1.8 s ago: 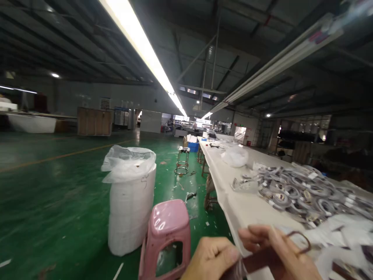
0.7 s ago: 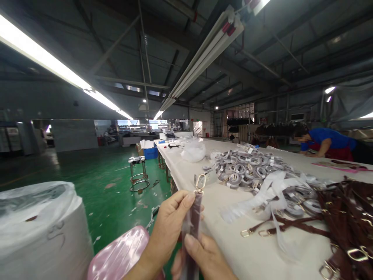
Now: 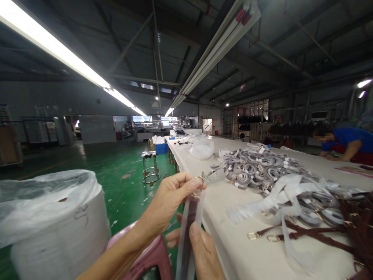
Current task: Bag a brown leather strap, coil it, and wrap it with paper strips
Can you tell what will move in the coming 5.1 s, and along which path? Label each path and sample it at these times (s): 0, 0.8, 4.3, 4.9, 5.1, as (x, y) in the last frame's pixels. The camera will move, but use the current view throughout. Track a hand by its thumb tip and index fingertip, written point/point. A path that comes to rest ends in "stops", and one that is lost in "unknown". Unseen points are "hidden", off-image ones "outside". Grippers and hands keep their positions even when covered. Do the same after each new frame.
brown leather strap in translucent sleeve: (189, 232) (193, 232) hidden hidden outside
left hand: (202, 178)/(199, 189) (193, 191)/(187, 186) unknown
right hand: (197, 219)/(169, 237) (196, 228)/(188, 242) unknown

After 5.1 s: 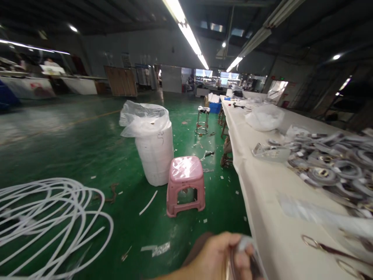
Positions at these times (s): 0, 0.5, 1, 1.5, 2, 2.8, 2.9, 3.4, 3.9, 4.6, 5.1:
brown leather strap in translucent sleeve: (245, 257) outside outside outside outside outside outside outside outside outside outside
left hand: (242, 234)/(249, 256) outside outside (278, 246)/outside (306, 267)/outside outside outside outside outside outside outside

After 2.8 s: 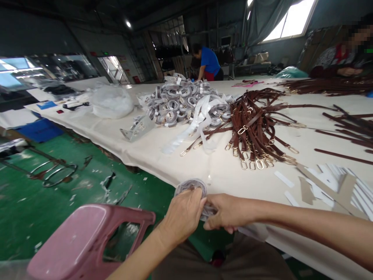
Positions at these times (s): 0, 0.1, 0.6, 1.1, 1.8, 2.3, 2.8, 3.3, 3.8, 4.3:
brown leather strap in translucent sleeve: (192, 194) (193, 195) (202, 209) (206, 217) (195, 223) (198, 208) (211, 162) (218, 178) (220, 177) (216, 175)
left hand: (203, 199)/(202, 207) (205, 201)/(203, 208) (210, 211)/(205, 221) (213, 228)/(211, 236) (184, 206)/(196, 233) (183, 196)/(181, 227) (207, 161)/(212, 155) (219, 188)/(222, 183) (213, 185)/(218, 188) (210, 187)/(221, 183)
right hand: (206, 230)/(202, 218) (209, 232)/(205, 213) (215, 227)/(225, 227) (224, 225)/(232, 226) (205, 195)/(209, 209) (198, 204)/(204, 209) (210, 165)/(215, 166) (218, 186)/(223, 185) (231, 182)/(230, 187) (229, 182)/(224, 180)

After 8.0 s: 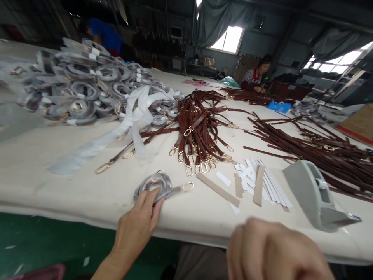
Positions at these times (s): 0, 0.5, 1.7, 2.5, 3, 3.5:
tan paper strip: (217, 189) (213, 185) (227, 186) (234, 178) (229, 182) (233, 191)

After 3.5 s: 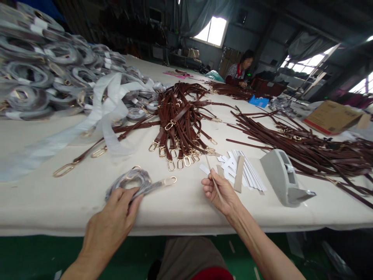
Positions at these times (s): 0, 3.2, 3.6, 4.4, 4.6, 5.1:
brown leather strap in translucent sleeve: (131, 185) hidden hidden (170, 227) (165, 227) (156, 229)
tan paper strip: (215, 183) hidden (147, 241) (161, 223) (153, 220) (148, 221)
tan paper strip: hidden hidden hidden (202, 222) (213, 169) (210, 165)

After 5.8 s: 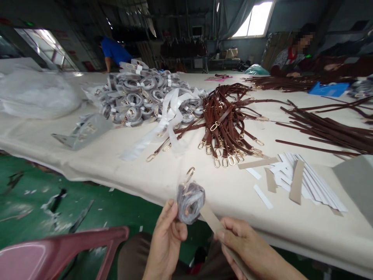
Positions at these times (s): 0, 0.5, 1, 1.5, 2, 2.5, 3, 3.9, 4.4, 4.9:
brown leather strap in translucent sleeve: (190, 202) (201, 211) (205, 212) (203, 213) (198, 208) (197, 216) (201, 224) (206, 216) (211, 226) (214, 222)
tan paper strip: (217, 227) (222, 239) (194, 201) (189, 203) (182, 199) (195, 198) (200, 201) (210, 224) (209, 218) (216, 227)
left hand: (181, 203)/(178, 209) (197, 213)/(199, 210) (199, 216)/(199, 228) (200, 214)/(200, 228) (194, 211)/(195, 225) (205, 214)/(203, 224) (210, 230)/(207, 230) (208, 237)/(212, 224) (210, 236)/(213, 242) (211, 237)/(216, 235)
right hand: (214, 227)/(219, 242) (205, 211)/(205, 228) (207, 224)/(212, 238) (207, 233)/(206, 231) (217, 233)/(204, 235) (210, 219)/(202, 220) (211, 221)/(214, 224) (221, 240)/(212, 221) (217, 237)/(213, 228) (246, 226)/(254, 229)

